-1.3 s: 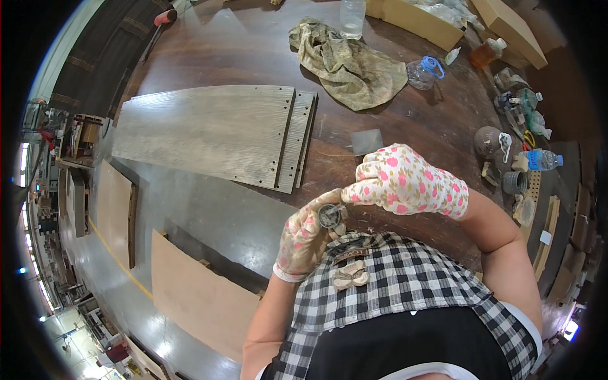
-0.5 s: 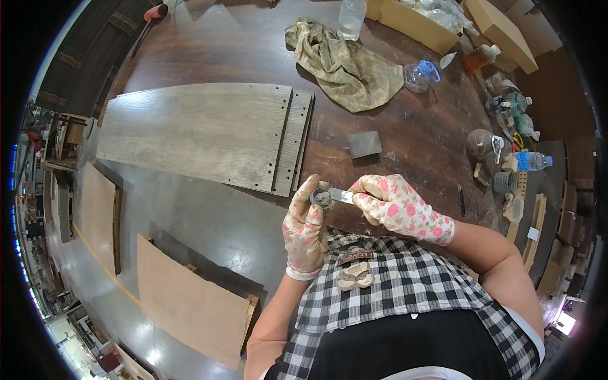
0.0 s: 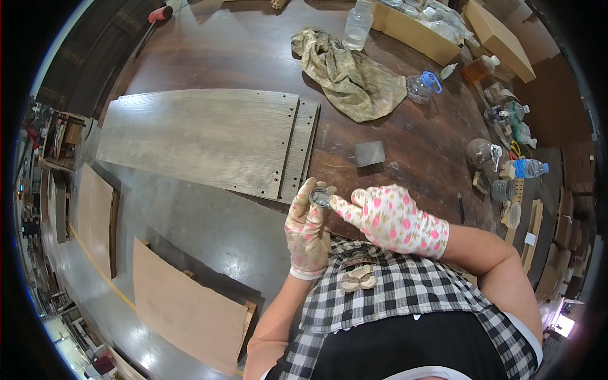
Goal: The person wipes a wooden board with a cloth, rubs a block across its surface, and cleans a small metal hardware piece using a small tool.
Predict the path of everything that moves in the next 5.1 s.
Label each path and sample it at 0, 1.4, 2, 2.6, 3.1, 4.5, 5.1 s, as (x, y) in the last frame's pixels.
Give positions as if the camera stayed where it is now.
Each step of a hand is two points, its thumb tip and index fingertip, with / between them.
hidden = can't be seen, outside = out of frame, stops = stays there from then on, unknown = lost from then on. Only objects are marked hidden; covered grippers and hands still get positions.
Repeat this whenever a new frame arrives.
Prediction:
small round cap of gray putty: (320, 198) (327, 197) (326, 197) (325, 191) (331, 200) (329, 193) (332, 194)
flat metal scraper blade: (327, 200) (344, 190) (348, 199) (348, 196) (349, 197) (342, 191) (346, 186)
left hand: (322, 208)/(312, 180) (322, 199)/(328, 182) (329, 206)/(318, 180) (323, 202)/(317, 174) (322, 204)/(329, 182) (328, 206)/(318, 177) (327, 204)/(323, 175)
right hand: (361, 217)/(338, 197) (367, 195)/(348, 184) (366, 198)/(351, 199) (366, 197)/(350, 189) (366, 197)/(353, 189) (373, 208)/(351, 191) (369, 198)/(354, 182)

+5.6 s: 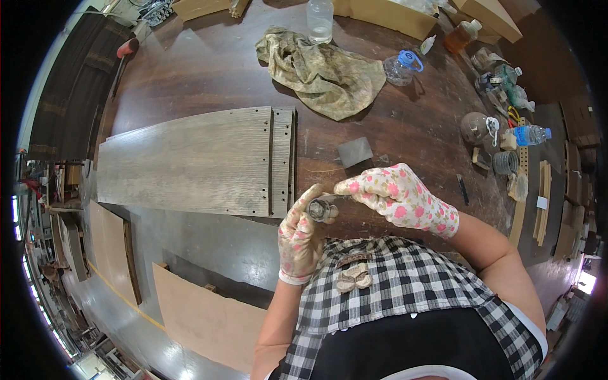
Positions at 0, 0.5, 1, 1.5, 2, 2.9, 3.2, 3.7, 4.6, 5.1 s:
small round cap of gray putty: (317, 209) (308, 206) (319, 205) (320, 204) (321, 210) (322, 206) (324, 205) (322, 200) stops
left hand: (304, 217)/(314, 188) (301, 215)/(309, 187) (298, 205)/(317, 185) (301, 207)/(313, 182) (312, 218)/(317, 187) (301, 200)/(327, 189) (304, 200)/(327, 187) (302, 198)/(322, 182) (303, 197)/(316, 178) (301, 192)/(323, 181)
right hand: (358, 198)/(341, 191) (356, 196)/(342, 187) (349, 195)/(334, 187) (364, 200)/(342, 196) (353, 195)/(339, 189) (364, 195)/(344, 191) (360, 195)/(345, 189) (361, 194)/(342, 183) (355, 187)/(342, 179) (366, 196)/(336, 192)

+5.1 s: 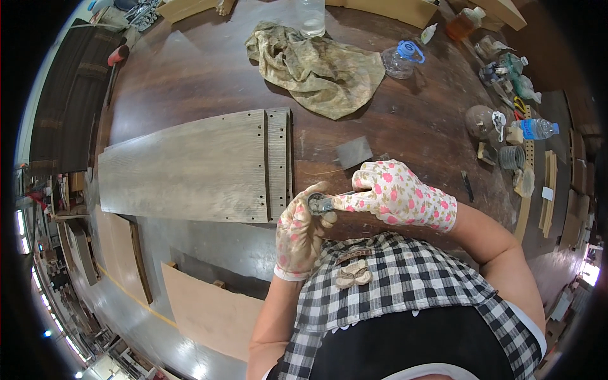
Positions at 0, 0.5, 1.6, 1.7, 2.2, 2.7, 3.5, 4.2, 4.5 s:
flat metal scraper blade: (328, 203) (327, 193) (332, 189) (331, 188) (331, 188) (331, 189) (330, 201) (323, 197) (324, 195)
left hand: (297, 201)/(320, 186) (303, 205)/(311, 182) (299, 200)/(315, 177) (301, 205)/(313, 176) (308, 208)/(310, 178) (301, 203)/(318, 184) (302, 199)/(322, 184) (306, 201)/(308, 178) (310, 202)/(308, 177)
right hand: (363, 201)/(332, 199) (353, 198)/(337, 188) (362, 188)/(344, 182) (359, 187)/(343, 180) (353, 188)/(339, 180) (350, 185)/(334, 179) (365, 200)/(336, 201) (358, 205)/(330, 198) (360, 201)/(332, 192)

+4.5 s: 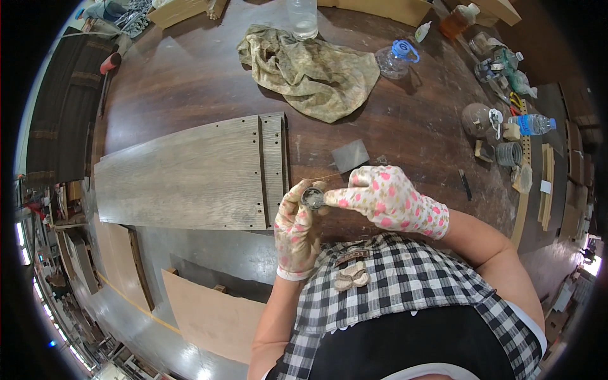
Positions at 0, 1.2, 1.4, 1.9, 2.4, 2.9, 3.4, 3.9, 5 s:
small round cap of gray putty: (313, 199) (317, 201) (318, 196) (307, 189) (305, 188) (308, 191) (310, 192) (307, 191) (314, 198)
flat metal scraper blade: (321, 199) (333, 191) (342, 192) (315, 187) (319, 182) (328, 181) (336, 188) (333, 194) (337, 185)
right hand: (357, 203)/(329, 196) (356, 192)/(338, 183) (355, 191)/(345, 188) (344, 206)/(325, 185) (350, 194)/(329, 180) (353, 185)/(336, 172) (353, 186)/(343, 182) (353, 188)/(337, 192) (356, 185)/(341, 178)

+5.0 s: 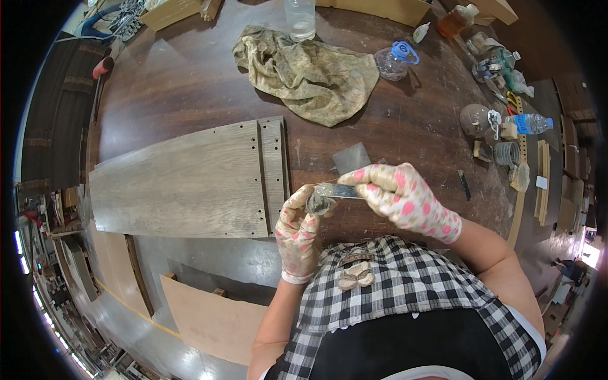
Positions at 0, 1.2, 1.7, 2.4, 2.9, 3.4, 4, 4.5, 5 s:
small round cap of gray putty: (317, 204) (316, 202) (315, 199) (315, 202) (320, 206) (323, 222) (337, 216) (409, 202) (447, 193)
flat metal scraper blade: (341, 191) (327, 203) (330, 201) (327, 187) (341, 198) (337, 217) (347, 219) (449, 186) (499, 166)
left hand: (314, 216)/(308, 188) (314, 213)/(309, 185) (304, 205)/(306, 178) (308, 214)/(311, 181) (304, 212)/(316, 182) (302, 217)/(331, 203) (322, 208)/(345, 198) (413, 202)/(412, 182) (445, 187)/(443, 176)
right hand: (360, 191)/(345, 184) (367, 213)/(337, 202) (364, 203)/(340, 195) (354, 191)/(338, 181) (371, 199)/(354, 188) (364, 218)/(350, 211) (377, 226)/(361, 218) (453, 210)/(444, 199) (494, 176)/(489, 173)

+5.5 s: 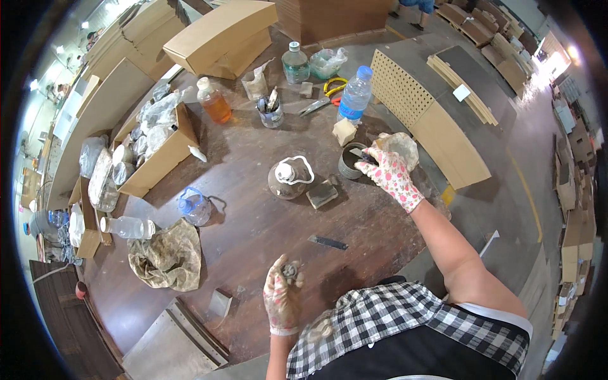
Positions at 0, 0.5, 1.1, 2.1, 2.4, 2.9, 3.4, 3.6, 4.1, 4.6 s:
small round cap of gray putty: (289, 272) (331, 215) (339, 190) (339, 178) (340, 179) (339, 180) (338, 186) (337, 188) (338, 188) (338, 183)
flat metal scraper blade: (369, 157) (375, 148) (381, 157) (402, 142) (398, 146) (397, 151) (401, 157) (404, 159) (403, 163) (405, 158)
thin gray-coated stirring stick: (359, 153) (360, 160) (360, 162) (366, 165) (364, 167) (362, 174) (363, 178) (364, 181) (362, 183) (361, 168)
left hand: (275, 272)/(281, 257) (329, 221)/(323, 203) (338, 197)/(333, 181) (340, 183)/(332, 167) (340, 184)/(331, 168) (340, 189)/(332, 170) (340, 195)/(331, 174) (340, 197)/(331, 176) (339, 197)/(332, 176) (337, 190)/(331, 172)
right hand: (359, 164)/(365, 154) (373, 158)/(375, 156) (375, 166)/(377, 164) (394, 153)/(396, 142) (388, 158)/(388, 142) (389, 163)/(381, 163) (394, 169)/(389, 166) (394, 169)/(388, 167) (397, 174)/(394, 170) (397, 169)/(389, 168)

